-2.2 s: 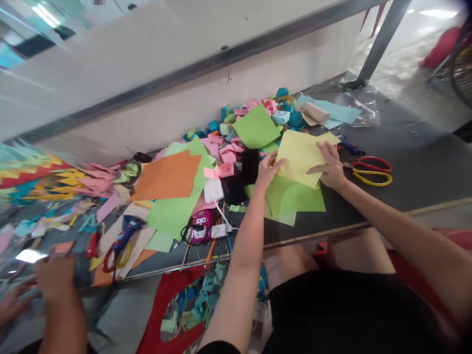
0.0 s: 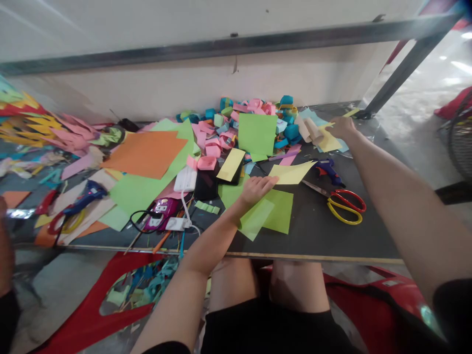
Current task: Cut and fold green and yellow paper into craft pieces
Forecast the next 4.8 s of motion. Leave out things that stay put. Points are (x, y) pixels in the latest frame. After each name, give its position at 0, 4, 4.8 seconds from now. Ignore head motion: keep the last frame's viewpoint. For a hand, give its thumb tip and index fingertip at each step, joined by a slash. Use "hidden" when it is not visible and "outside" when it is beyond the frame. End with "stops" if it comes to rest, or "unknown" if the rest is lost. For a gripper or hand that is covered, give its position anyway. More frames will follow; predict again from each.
bright green folding paper: (260, 200) (254, 177) (271, 183)
large yellow paper sheet: (291, 173) (338, 170) (338, 170)
thin yellow paper strip: (343, 118) (334, 133) (334, 133)
left hand: (270, 182)/(277, 179) (246, 171)/(248, 168) (268, 175)/(265, 169)
right hand: (325, 127)/(331, 124) (264, 196)/(249, 179) (274, 193)/(282, 197)

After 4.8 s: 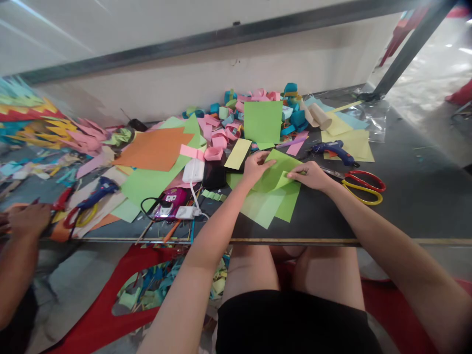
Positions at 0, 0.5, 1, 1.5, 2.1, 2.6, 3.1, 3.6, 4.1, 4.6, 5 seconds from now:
bright green folding paper: (279, 171) (295, 158) (282, 152) (281, 157) (277, 156) (276, 154) (277, 154) (276, 154) (279, 154) (279, 155) (286, 153)
left hand: (276, 160)/(273, 156) (264, 150)/(282, 151) (281, 156)/(272, 147) (280, 155)/(275, 151) (281, 156)/(274, 153) (280, 156)/(273, 153) (281, 158)/(275, 149) (283, 157)/(275, 149) (285, 158)/(276, 155) (283, 159)/(278, 157) (281, 156)/(279, 159)
right hand: (284, 175)/(292, 181) (306, 144)/(306, 154) (287, 160)/(294, 153) (287, 157)/(292, 167) (290, 155)/(292, 162) (295, 156)/(292, 160) (294, 156)/(296, 156) (297, 153)/(294, 154) (300, 154)/(297, 156) (301, 154)/(298, 155) (305, 148)/(301, 149)

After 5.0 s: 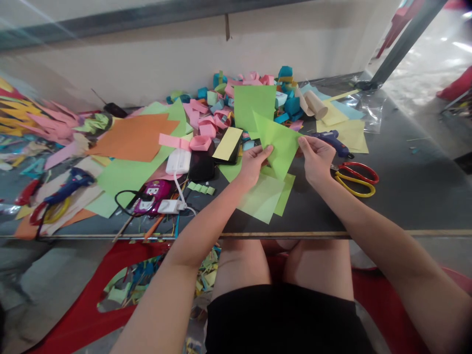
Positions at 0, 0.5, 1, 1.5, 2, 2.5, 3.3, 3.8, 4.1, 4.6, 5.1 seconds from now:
bright green folding paper: (279, 143) (278, 142) (273, 152) (278, 143) (282, 139) (285, 132) (293, 125) (295, 124) (280, 127) (268, 137) (271, 141)
left hand: (273, 145)/(272, 150) (271, 145)/(262, 158) (247, 129)/(245, 134) (252, 129)/(255, 132) (277, 155)/(271, 161) (281, 163)/(272, 167) (286, 167)/(277, 176) (279, 157)/(270, 168) (281, 159)/(271, 168) (258, 135)/(254, 147) (264, 141)/(257, 145)
right hand: (299, 136)/(295, 139) (272, 160)/(276, 159) (269, 173)/(272, 170) (272, 164)/(275, 162) (282, 147)/(283, 154) (292, 140)/(292, 152) (299, 134)/(300, 148) (299, 132)/(302, 145) (285, 146)/(288, 153) (270, 173)/(276, 176) (271, 172)/(275, 174)

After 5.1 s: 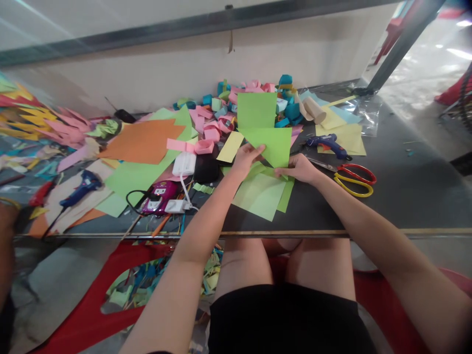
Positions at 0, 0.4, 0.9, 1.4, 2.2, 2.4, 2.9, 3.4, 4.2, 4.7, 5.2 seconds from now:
bright green folding paper: (272, 144) (280, 151) (280, 150) (278, 154) (271, 155) (273, 162) (278, 170) (280, 172) (283, 164) stops
left hand: (266, 144)/(259, 148) (276, 152)/(267, 158) (273, 149)/(264, 160) (274, 149)/(262, 162) unknown
right hand: (273, 173)/(276, 175) (294, 142)/(291, 148) (295, 141)/(293, 150) (290, 143)/(290, 149) (284, 150)/(284, 154) (281, 153)/(284, 157) (291, 161)/(287, 165) (292, 161)/(289, 167) (298, 157)/(294, 162) (299, 159)/(294, 163) (299, 158)/(295, 166)

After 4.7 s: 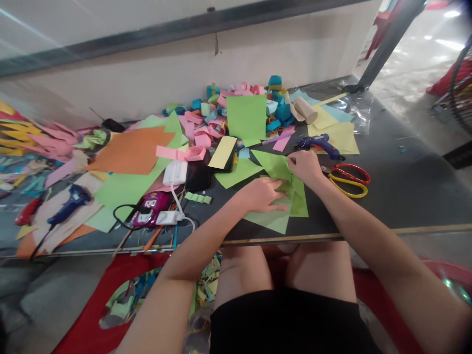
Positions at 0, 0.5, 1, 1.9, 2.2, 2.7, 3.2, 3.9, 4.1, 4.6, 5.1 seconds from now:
bright green folding paper: (276, 166) (276, 168) (277, 171) (275, 172) (275, 172) (275, 171) (271, 163) (252, 140) (252, 140) (255, 144) (262, 143)
left hand: (285, 210)/(284, 192) (293, 203)/(290, 202) (270, 174)/(255, 147) (261, 167)/(260, 167) (260, 167)/(260, 166) (260, 167)/(254, 156) (262, 173)/(268, 144) (262, 148)/(256, 157) (257, 145)/(253, 157) (224, 133)/(227, 143) (252, 143)/(247, 145)
right hand: (292, 161)/(288, 166) (292, 160)/(289, 168) (290, 160)/(285, 165) (288, 161)/(285, 167) (287, 161)/(284, 166) (287, 160)/(284, 166) (283, 154)/(282, 158) (264, 169)/(273, 176) (265, 171)/(273, 176) (268, 174)/(277, 177) (270, 167)/(276, 174)

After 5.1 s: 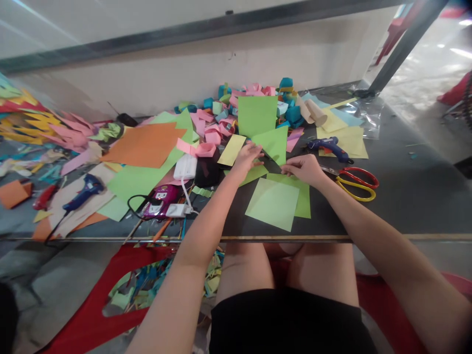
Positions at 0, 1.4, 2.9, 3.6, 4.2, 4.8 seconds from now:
bright green folding paper: (272, 144) (271, 154) (284, 164) (291, 172) (291, 173) (298, 164)
left hand: (262, 142)/(257, 145) (273, 155)/(269, 156) unknown
right hand: (280, 167)/(284, 174) (280, 168)/(275, 166) (283, 160)/(285, 157) (286, 155)/(286, 159) (287, 156)/(286, 159) (301, 142)/(298, 148)

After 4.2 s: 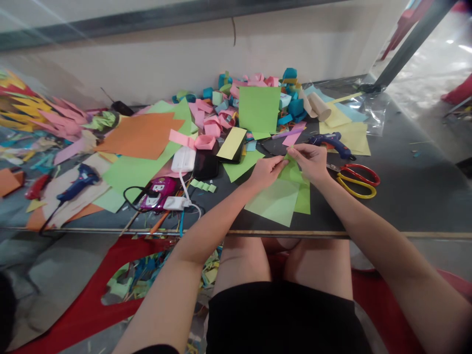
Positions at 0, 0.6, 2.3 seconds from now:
bright green folding paper: (292, 167) (300, 159) (282, 154)
left hand: (291, 160)/(279, 172) (294, 163)/(285, 165) (272, 145)/(271, 147)
right hand: (289, 150)/(287, 153) (304, 136)/(300, 142) (300, 139)/(297, 141)

